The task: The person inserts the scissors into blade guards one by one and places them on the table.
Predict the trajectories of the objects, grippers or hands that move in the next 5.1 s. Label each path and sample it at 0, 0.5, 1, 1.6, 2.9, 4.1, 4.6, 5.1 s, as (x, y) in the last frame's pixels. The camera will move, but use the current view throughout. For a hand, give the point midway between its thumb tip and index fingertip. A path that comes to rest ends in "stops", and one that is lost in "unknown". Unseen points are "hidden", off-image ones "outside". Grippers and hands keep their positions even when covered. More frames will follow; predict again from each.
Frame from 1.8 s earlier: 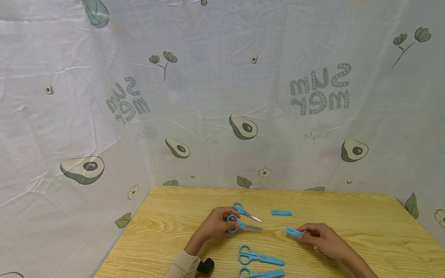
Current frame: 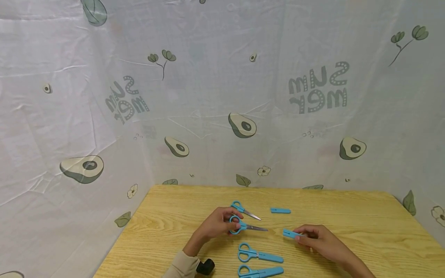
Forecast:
blue blade guard: (293, 235) (290, 236) (288, 237) (287, 238) (284, 238) stops
right hand: (298, 235) (295, 236) (294, 237) (292, 237) (290, 237) stops

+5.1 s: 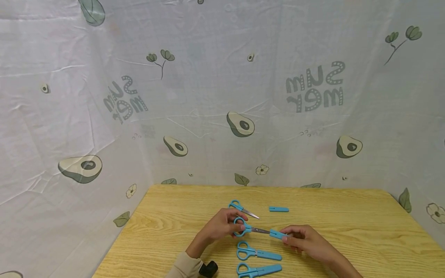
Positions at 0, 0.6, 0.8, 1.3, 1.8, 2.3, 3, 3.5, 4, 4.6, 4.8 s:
left hand: (249, 224) (251, 224) (252, 224) (254, 225) (255, 225) stops

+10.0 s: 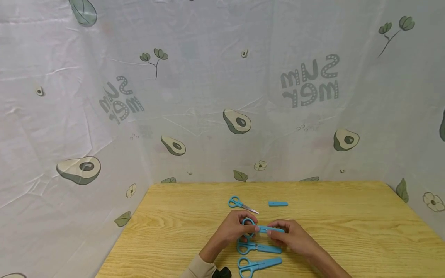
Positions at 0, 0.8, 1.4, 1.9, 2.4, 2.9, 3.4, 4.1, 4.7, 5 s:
left hand: (263, 226) (259, 224) (253, 222) (249, 223) (248, 220) (244, 216) (239, 215) (235, 212) (231, 205) (231, 202)
right hand: (270, 230) (272, 230) (276, 232) (277, 234) (278, 233) (280, 231) (287, 228) (294, 222) (295, 215) (294, 211)

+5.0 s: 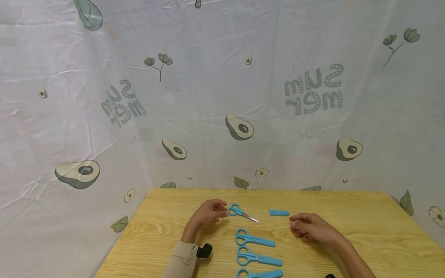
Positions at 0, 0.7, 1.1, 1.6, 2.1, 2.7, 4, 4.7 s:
blue blade guard: (279, 213) (279, 213) (279, 213) (279, 213) (278, 212) (278, 213) (285, 217) (291, 218)
left hand: (231, 210) (236, 207) (239, 205) (242, 205) stops
right hand: (296, 221) (295, 216) (294, 213) (291, 211) (286, 210) (282, 214) (288, 217) (292, 219)

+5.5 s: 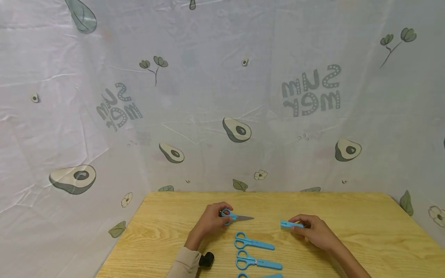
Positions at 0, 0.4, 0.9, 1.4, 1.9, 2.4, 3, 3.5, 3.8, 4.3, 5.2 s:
blue-handled scissors: (235, 217) (234, 220) (235, 222) (238, 223) (240, 223) (243, 225) (246, 228) (248, 229) stops
blue blade guard: (291, 225) (293, 227) (293, 228) (292, 228) (290, 228) (289, 228) (287, 231) (285, 232) stops
left hand: (237, 215) (235, 218) (235, 220) (237, 220) (239, 221) (242, 223) (245, 225) (247, 226) stops
right hand: (293, 226) (295, 228) (295, 229) (294, 228) (293, 228) (291, 229) (289, 231) (287, 232) stops

